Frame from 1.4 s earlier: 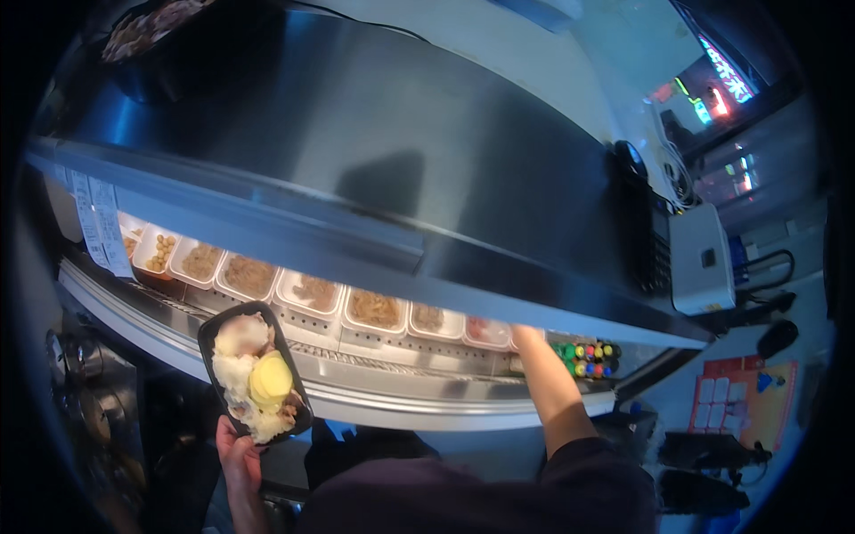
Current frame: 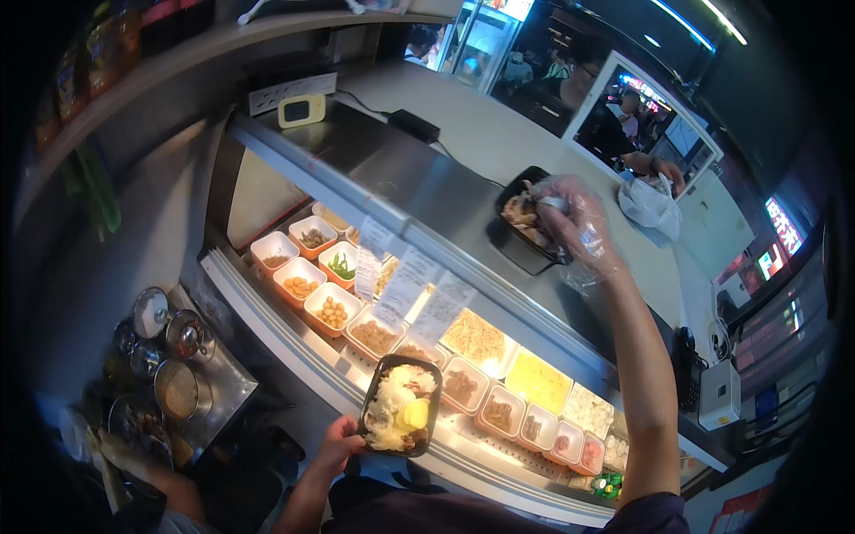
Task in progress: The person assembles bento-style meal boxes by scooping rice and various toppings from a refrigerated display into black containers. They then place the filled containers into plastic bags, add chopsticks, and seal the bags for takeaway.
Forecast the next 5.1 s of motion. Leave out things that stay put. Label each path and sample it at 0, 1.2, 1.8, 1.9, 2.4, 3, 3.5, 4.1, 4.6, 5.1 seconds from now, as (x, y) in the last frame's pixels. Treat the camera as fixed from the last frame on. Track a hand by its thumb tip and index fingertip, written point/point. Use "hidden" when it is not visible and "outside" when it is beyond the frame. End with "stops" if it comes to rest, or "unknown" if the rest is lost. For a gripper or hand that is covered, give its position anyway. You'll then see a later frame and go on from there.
black meal container with food: (401, 406) (342, 405) (295, 365) (287, 343) (261, 291) (263, 280) (290, 265) (289, 260) (263, 263) (261, 262)
handful of green vegetable strips: hidden hidden hidden hidden hidden (336, 274) (304, 238) (286, 258) (264, 265) (262, 264)
left hand: (365, 440)/(357, 432) (324, 448)/(321, 441) (275, 408)/(266, 400) (267, 385)/(258, 377) (238, 327)/(236, 315) (240, 314)/(238, 304) (272, 297)/(269, 288) (272, 292)/(269, 282) (244, 297)/(242, 285) (244, 295)/(239, 285)
right hand: (549, 207)/(552, 194) (125, 438)/(124, 426) (316, 288)/(317, 280) (330, 282)/(333, 272) (343, 275)/(340, 267) (345, 272)/(343, 269) (303, 245)/(303, 237) (301, 254)/(299, 248) (339, 255)/(339, 253) (340, 272)/(339, 271)

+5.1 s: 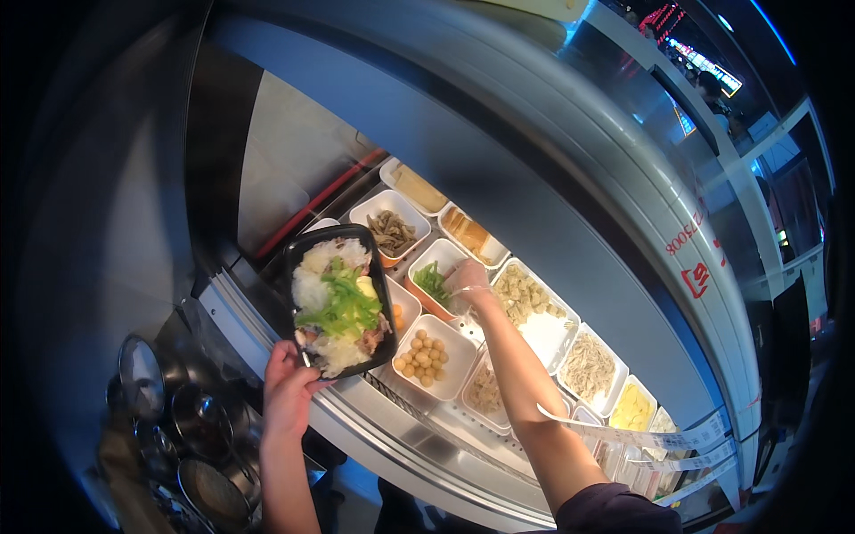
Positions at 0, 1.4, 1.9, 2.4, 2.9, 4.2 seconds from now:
black meal container with food: (341, 303) (282, 309) (253, 319) (248, 323) (248, 321) (267, 322)
handful of green vegetable strips: (342, 306) (285, 315) (257, 328) (252, 329) (253, 325) (265, 337)
handful of green vegetable strips: (445, 284) (280, 293) (253, 309) (246, 311) (247, 307) hidden
handful of orange shredded strands: (327, 272) (327, 272) (323, 272) (323, 269) (324, 269) (261, 325)
left hand: (315, 372)/(303, 351) (259, 383)/(246, 350) (240, 399)/(227, 371) (241, 400)/(225, 376) (247, 396)/(232, 370) (273, 395)/(252, 377)
right hand: (450, 282)/(448, 279) (373, 255)/(368, 248) (331, 260)/(330, 257) (326, 250)/(320, 246) (333, 255)/(327, 252) (276, 328)/(258, 313)

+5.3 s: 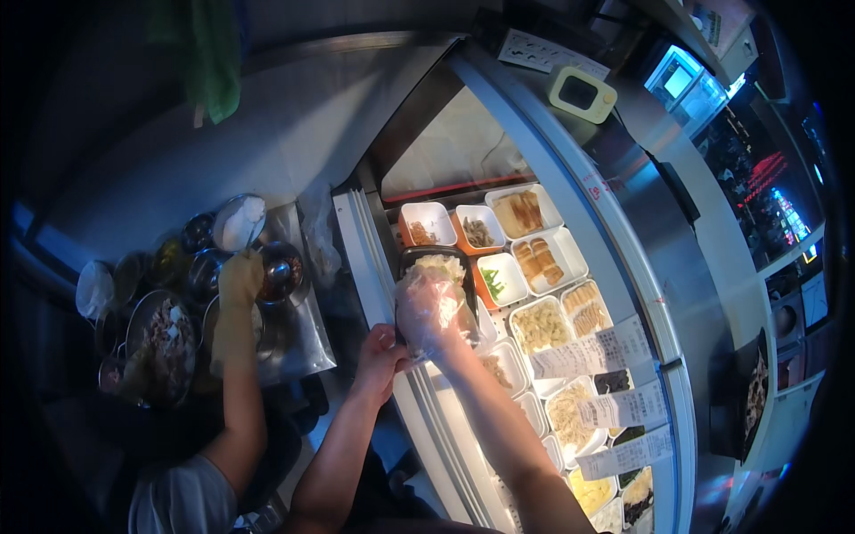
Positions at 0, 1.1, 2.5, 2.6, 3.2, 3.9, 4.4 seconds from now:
black meal container with food: (437, 287) (370, 359) (394, 269) (397, 270) (427, 364) (496, 523) outside
handful of green vegetable strips: hidden (377, 350) (393, 263) (396, 263) (418, 372) hidden hidden
handful of orange shredded strands: hidden (381, 384) (402, 283) (405, 283) (431, 387) (478, 512) outside
handful of orange shredded strands: (422, 234) (429, 235) (413, 228) (406, 232) (436, 335) (518, 521) outside
left hand: (409, 349)/(399, 334) (343, 416)/(336, 395) (364, 317)/(357, 299) (366, 318)/(359, 300) (379, 417)/(373, 394) outside outside
right hand: (409, 301)/(411, 298) (439, 234)/(438, 231) (420, 225)/(417, 218) (415, 233)/(413, 225) (461, 351)/(457, 342) outside outside

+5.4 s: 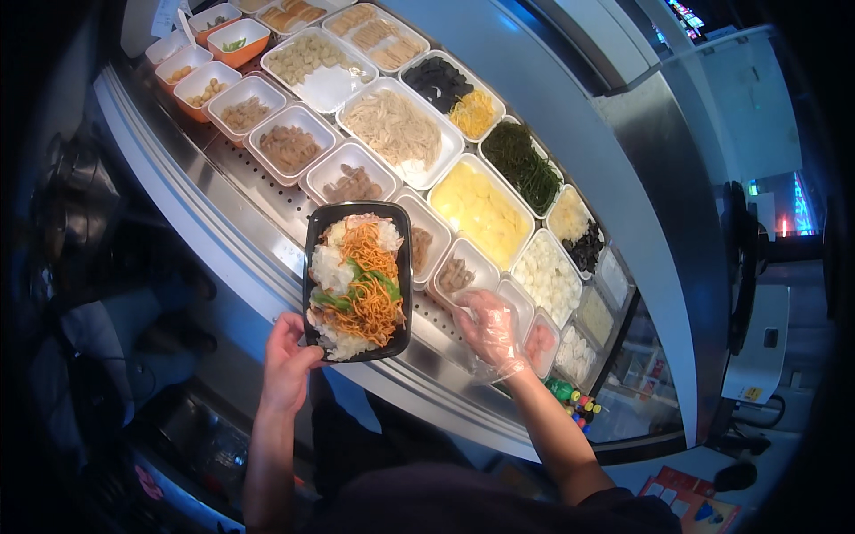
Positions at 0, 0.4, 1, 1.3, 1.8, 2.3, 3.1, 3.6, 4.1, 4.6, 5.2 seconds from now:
black meal container with food: (358, 282) (325, 214) (300, 107) (355, 99) (371, 102) (376, 106) (380, 107) (371, 104) (347, 85) (358, 91) (251, 114)
handful of green vegetable strips: (366, 283) (322, 216) (298, 110) (352, 89) (375, 99) (376, 108) (381, 110) (372, 106) (348, 84) (359, 90) hidden
handful of orange shredded strands: (367, 311) (336, 241) (311, 121) (366, 101) (378, 116) (383, 121) (387, 123) (377, 118) (355, 97) (365, 104) (244, 147)
handful of orange shredded strands: (365, 244) (333, 174) (315, 74) (366, 67) (380, 76) (387, 78) hidden hidden hidden hidden hidden
black tripe slices: (438, 83) (438, 83) (443, 90) (445, 73) (387, 81) (380, 83) (382, 85) (377, 84) (352, 68) (364, 71) (272, 62)
black tripe slice: hidden hidden hidden hidden hidden hidden hidden hidden (448, 89) (409, 65) (276, 79)
left hand: (320, 351)/(306, 331) (289, 285)/(276, 265) (278, 157)/(271, 142) (335, 128)/(329, 117) (347, 136)/(341, 125) (351, 138)/(347, 126) (352, 139)/(348, 125) (344, 136)/(340, 123) (328, 117)/(322, 107) (333, 122)/(328, 111) (175, 190)/(179, 165)
right hand: (461, 312)/(460, 302) (459, 173)/(458, 165) (454, 96)/(453, 92) (462, 70)/(464, 67) (404, 76)/(408, 81) (405, 68)/(406, 73) (408, 94)/(406, 89) (448, 79)/(448, 85) (456, 99)/(458, 95) (416, 68)/(421, 63) (320, 37)/(322, 3)

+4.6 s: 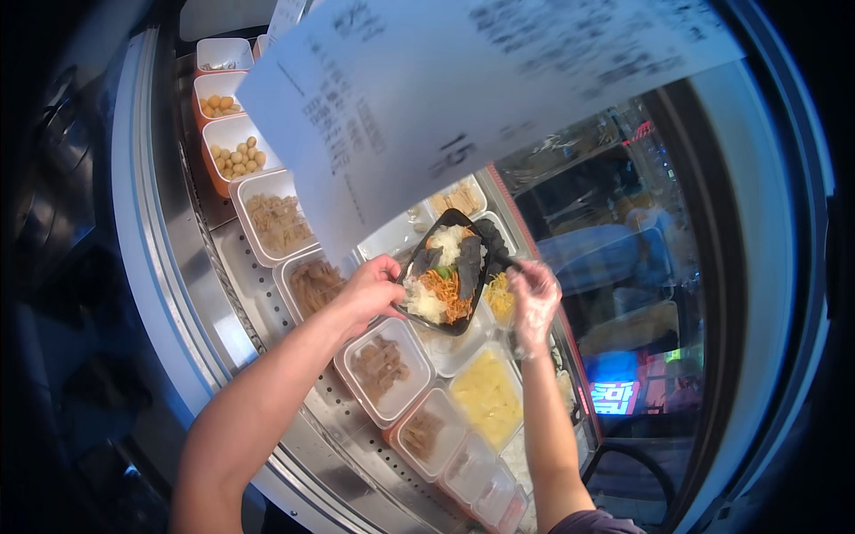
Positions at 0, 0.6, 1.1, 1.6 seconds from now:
black meal container with food: (444, 272) (396, 368) hidden hidden
handful of orange shredded strands: (446, 294) (390, 432) hidden hidden
black tripe slices: (469, 264) (454, 344) hidden hidden
black tripe slice: (502, 262) (436, 313) hidden hidden
left hand: (402, 297)/(399, 279) (255, 457)/(252, 406) unknown
right hand: (510, 271)/(515, 264) (615, 410)/(643, 365) unknown

